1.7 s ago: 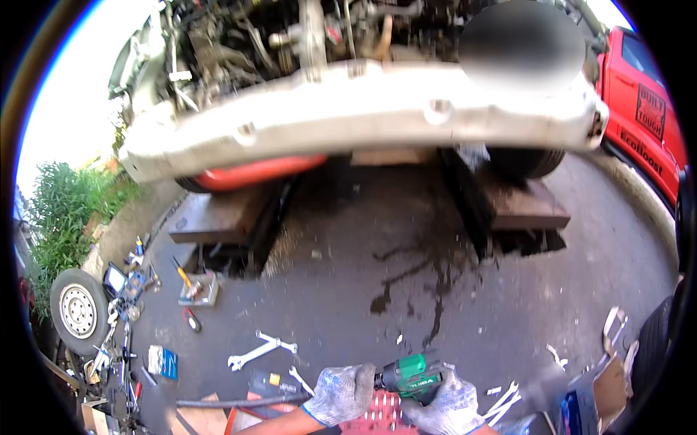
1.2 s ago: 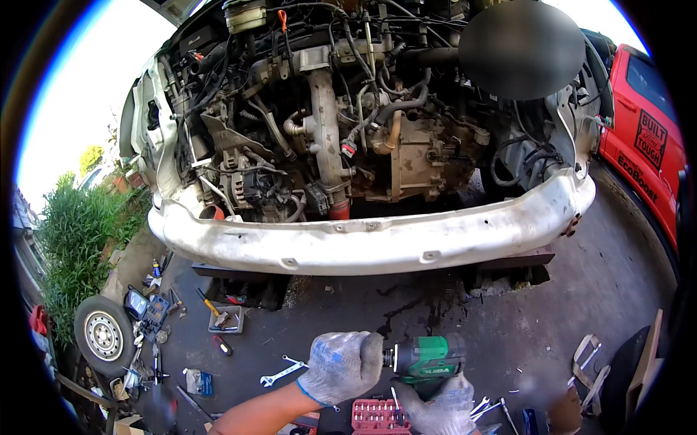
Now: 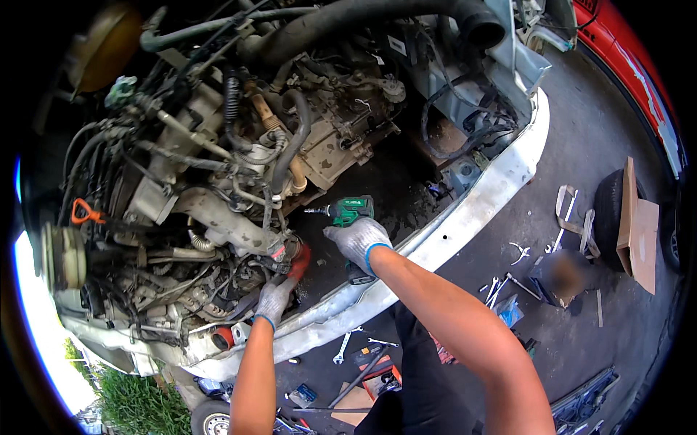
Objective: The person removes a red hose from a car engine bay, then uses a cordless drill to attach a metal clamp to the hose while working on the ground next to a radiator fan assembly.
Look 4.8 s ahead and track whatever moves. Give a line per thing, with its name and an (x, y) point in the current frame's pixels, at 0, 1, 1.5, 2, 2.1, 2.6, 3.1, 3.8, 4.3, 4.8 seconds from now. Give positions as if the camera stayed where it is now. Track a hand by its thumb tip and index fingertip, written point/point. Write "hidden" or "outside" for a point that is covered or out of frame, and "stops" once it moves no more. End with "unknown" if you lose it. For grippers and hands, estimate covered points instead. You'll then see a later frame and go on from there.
green cordless drill: (351, 212) (338, 230) (330, 228) (329, 230) (328, 230) (327, 225) (329, 224) (348, 216) (499, 312) (447, 336)
red curved hose: (298, 264) (262, 326) (247, 332) (255, 330) (255, 331) (258, 334) (256, 339) (255, 326) (298, 267) (279, 290)
left hand: (295, 280)/(295, 280) (317, 267)/(306, 249) (307, 268)/(294, 249) (305, 270)/(293, 256) (302, 271)/(291, 257) (299, 272)/(293, 261) (297, 277)/(292, 270) (308, 272)/(296, 258) (304, 271)/(302, 265) (300, 258)/(296, 253)
right hand: (325, 231)/(344, 242) (330, 245)/(339, 250) (315, 246)/(327, 250) (314, 247)/(327, 256) (312, 247)/(324, 255) (313, 242)/(326, 249) (317, 244)/(325, 247) (334, 232)/(344, 243) (472, 329)/(486, 316) (434, 345)/(437, 342)

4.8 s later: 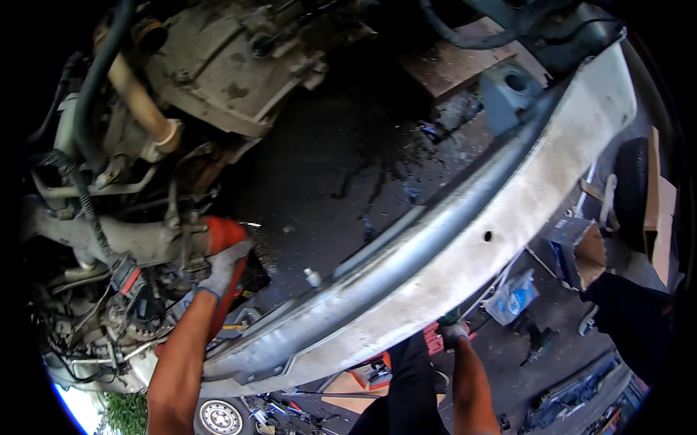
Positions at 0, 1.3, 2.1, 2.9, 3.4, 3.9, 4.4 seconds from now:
red curved hose: (228, 285) (227, 255) (228, 251) (279, 298) (317, 274) (433, 330) outside
metal hose clamp: hidden hidden hidden hidden hidden (391, 323) outside
left hand: (244, 242)/(241, 233) (242, 251)/(231, 236) (249, 272)/(259, 260) (285, 313)/(281, 288) (209, 427)/(201, 416) outside outside/(400, 422)
right hand: (434, 330)/(438, 324) (302, 231)/(310, 230) (307, 266)/(328, 232) (309, 310)/(313, 266) (392, 271)/(408, 244) (487, 336)/(516, 307) outside

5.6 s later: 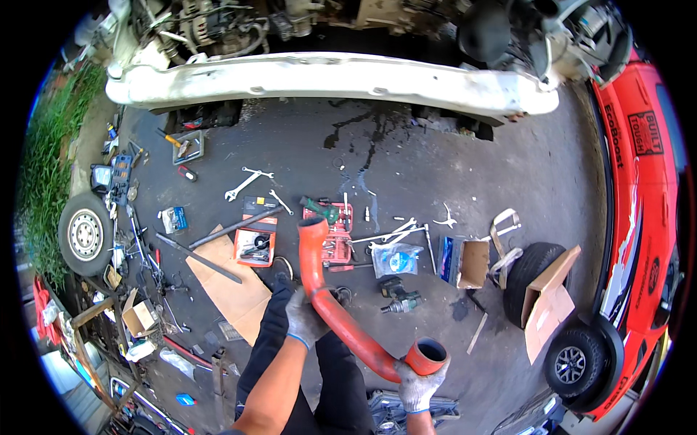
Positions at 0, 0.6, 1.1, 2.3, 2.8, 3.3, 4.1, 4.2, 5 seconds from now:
red curved hose: (344, 328) (354, 303) (332, 300) (227, 300) (45, 298) (59, 255) (77, 87) (76, 89) (173, 366)
metal hose clamp: (318, 293) (387, 353) hidden hidden hidden hidden hidden hidden hidden
left hand: (306, 287)/(326, 288) (378, 358)/(390, 349) (342, 342)/(341, 338) (261, 423)/(237, 375) unknown
right hand: (399, 363)/(430, 347) (381, 363)/(410, 350) (371, 354)/(381, 340) (301, 382)/(281, 317) (100, 408)/(71, 354) (94, 347)/(88, 305) outside outside (147, 91)/(157, 83)

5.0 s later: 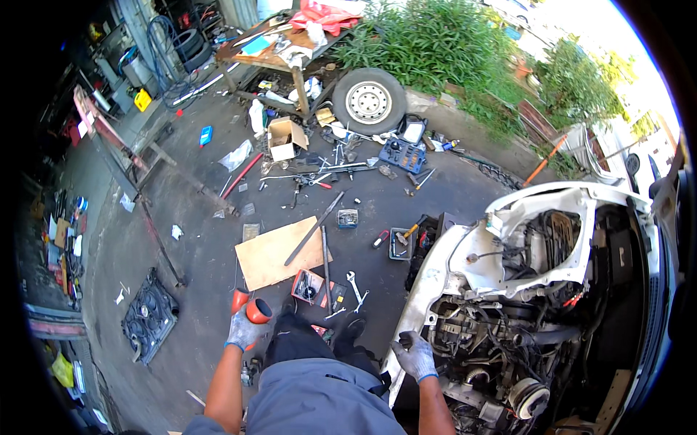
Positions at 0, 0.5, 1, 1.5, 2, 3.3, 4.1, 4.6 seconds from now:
red curved hose: (248, 312) (197, 306) (203, 230) (232, 208) (213, 207) (95, 298) (67, 307) (69, 322)
metal hose clamp: hidden hidden hidden (301, 198) hidden (92, 302) (62, 304) (65, 320)
left hand: (271, 326)/(258, 307) (207, 294)/(196, 289) (210, 246)/(201, 235) (228, 214)/(224, 207) (215, 217)/(208, 211) (98, 294)/(91, 303) (75, 299)/(69, 310) (70, 312)/(66, 321)
right hand: (392, 343)/(402, 337) (334, 279)/(347, 275) (300, 228)/(308, 229) (303, 199)/(308, 196) (278, 195)/(281, 196) (93, 295)/(97, 302) (67, 304)/(65, 304) (71, 317)/(67, 317)

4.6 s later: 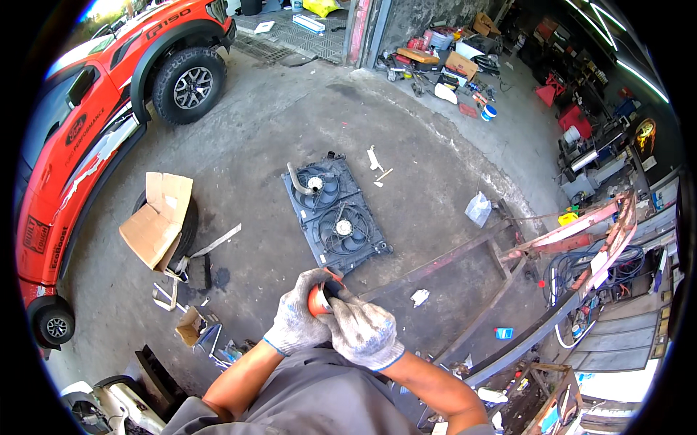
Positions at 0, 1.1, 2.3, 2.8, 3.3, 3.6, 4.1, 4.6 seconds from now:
red curved hose: (322, 296) (309, 324) (302, 340) (267, 330) (285, 329) (301, 303) (255, 304) (228, 294)
metal hose clamp: (327, 296) (287, 335) (303, 341) (265, 325) (291, 311) (378, 304) (353, 308) (322, 328)
left hand: (343, 311)/(326, 277) (318, 356)/(292, 299) (318, 360)/(297, 306) (289, 361)/(274, 303) (299, 282)/(315, 297) (300, 263)/(305, 266) (246, 287)/(258, 279) (249, 293)/(245, 287)
right hand: (330, 318)/(333, 298) (316, 354)/(302, 338) (329, 325)/(327, 326) (275, 344)/(283, 338) (314, 348)/(322, 328) (376, 330)/(395, 302) (332, 323)/(348, 291) (303, 330)/(314, 301)

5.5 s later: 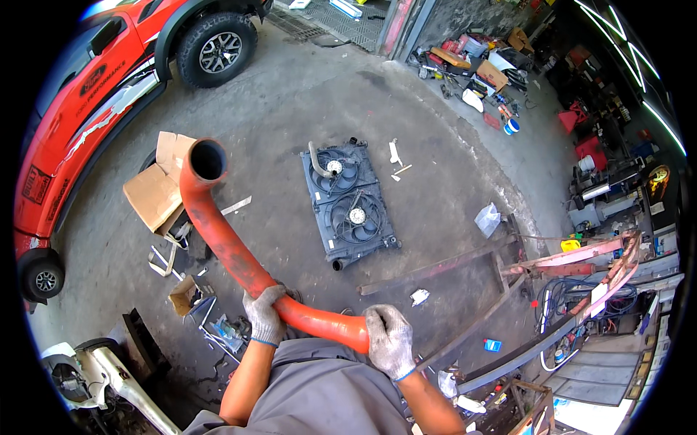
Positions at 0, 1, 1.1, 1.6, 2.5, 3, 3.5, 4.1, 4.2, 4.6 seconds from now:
red curved hose: (253, 276) (247, 282) (246, 283) (242, 284) (238, 281) (264, 283) (283, 288) (255, 278) (254, 278) (258, 285)
metal hose clamp: hidden (351, 288) (356, 286) (350, 305) (354, 307) (349, 298) (349, 293) (363, 292) stops
left hand: (279, 289)/(268, 277) (265, 284)/(259, 280) (264, 285)/(258, 281) (263, 287)/(264, 284) (258, 281)/(261, 278) (278, 280)/(283, 283) (299, 284)/(300, 289) (270, 272)/(271, 273) (270, 272)/(267, 272) (274, 278)/(273, 279)
right hand: (372, 312)/(370, 313) (356, 288)/(365, 296) (350, 292)/(365, 297) (333, 316)/(349, 280) (329, 326)/(346, 284) (337, 314)/(350, 296) (342, 316)/(351, 289) (356, 306)/(364, 285) (356, 305)/(366, 288) (350, 307)/(363, 288)

